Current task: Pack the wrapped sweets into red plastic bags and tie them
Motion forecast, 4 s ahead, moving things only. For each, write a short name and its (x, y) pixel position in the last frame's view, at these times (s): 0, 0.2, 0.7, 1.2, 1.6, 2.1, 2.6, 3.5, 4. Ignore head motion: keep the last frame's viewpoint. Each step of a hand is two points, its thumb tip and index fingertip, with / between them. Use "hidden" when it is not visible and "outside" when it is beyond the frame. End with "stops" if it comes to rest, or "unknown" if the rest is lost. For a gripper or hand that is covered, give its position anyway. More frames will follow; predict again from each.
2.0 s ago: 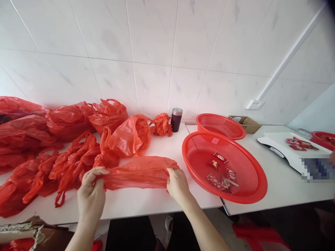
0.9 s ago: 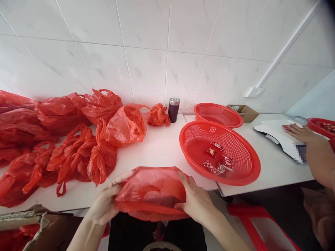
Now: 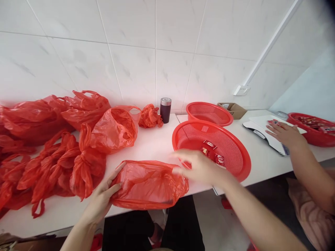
red plastic bag: (149, 185) (153, 185) (153, 182) (145, 186) (145, 175) (140, 184) (142, 180) (144, 177) (140, 177)
first handful of wrapped sweets: (208, 148) (205, 146) (192, 138) (152, 166) (136, 188) (150, 180) stops
second handful of wrapped sweets: (205, 168) (205, 168) (205, 168) (205, 168) (205, 168) (205, 168) (205, 168) (142, 173) (142, 173)
third handful of wrapped sweets: (220, 160) (220, 160) (220, 160) (220, 160) (220, 160) (220, 160) hidden hidden (186, 149)
left hand: (125, 180)/(122, 163) (128, 181)/(125, 165) (130, 180)/(124, 165) (129, 182)/(122, 166) (128, 175)/(120, 161) (125, 182)/(120, 164) (120, 184)/(104, 170) (124, 181)/(126, 171) (116, 185)/(117, 176)
right hand: (177, 167)/(169, 154) (200, 152)/(196, 137) (186, 144)/(184, 142) (151, 173)/(151, 167) (141, 192)/(135, 189) (152, 171)/(146, 162) (209, 175)/(203, 158) (164, 142)/(159, 143) (187, 148)/(186, 147)

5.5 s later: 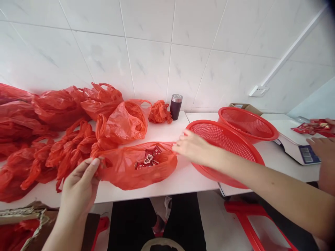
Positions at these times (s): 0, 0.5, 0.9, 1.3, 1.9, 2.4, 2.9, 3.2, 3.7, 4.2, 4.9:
red plastic bag: (139, 165) (145, 146) (146, 157) (152, 169) (141, 156) (154, 168) (140, 162) (151, 167) (152, 168) (152, 164) (143, 166)
left hand: (102, 159)/(99, 159) (92, 105)/(94, 113) (116, 98)/(126, 104) (157, 123)/(154, 139) (142, 141)/(146, 146) (148, 141)/(162, 132) (115, 148)/(123, 156) (138, 142)/(139, 152) (138, 153)/(139, 157) (142, 155)/(143, 157) (119, 168)/(118, 165)
right hand: (182, 148)/(181, 152) (189, 109)/(188, 109) (188, 120)/(184, 114) (148, 120)/(145, 108) (153, 125)/(143, 125) (166, 136)/(159, 140) (167, 129)/(160, 131) (162, 147)/(157, 144) (165, 146)/(160, 143) (163, 149)/(161, 147) (165, 141)/(160, 140)

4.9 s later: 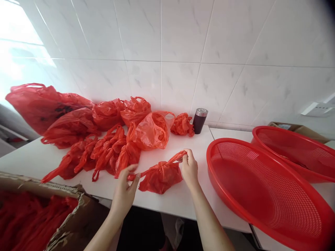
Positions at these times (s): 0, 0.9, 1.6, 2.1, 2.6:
red plastic bag: (161, 176) (141, 162) outside hidden hidden
left hand: (140, 173)/(139, 170) (143, 144)/(135, 154) outside unknown
right hand: (185, 155)/(180, 153) (171, 169)/(170, 169) (170, 175)/(173, 173) unknown

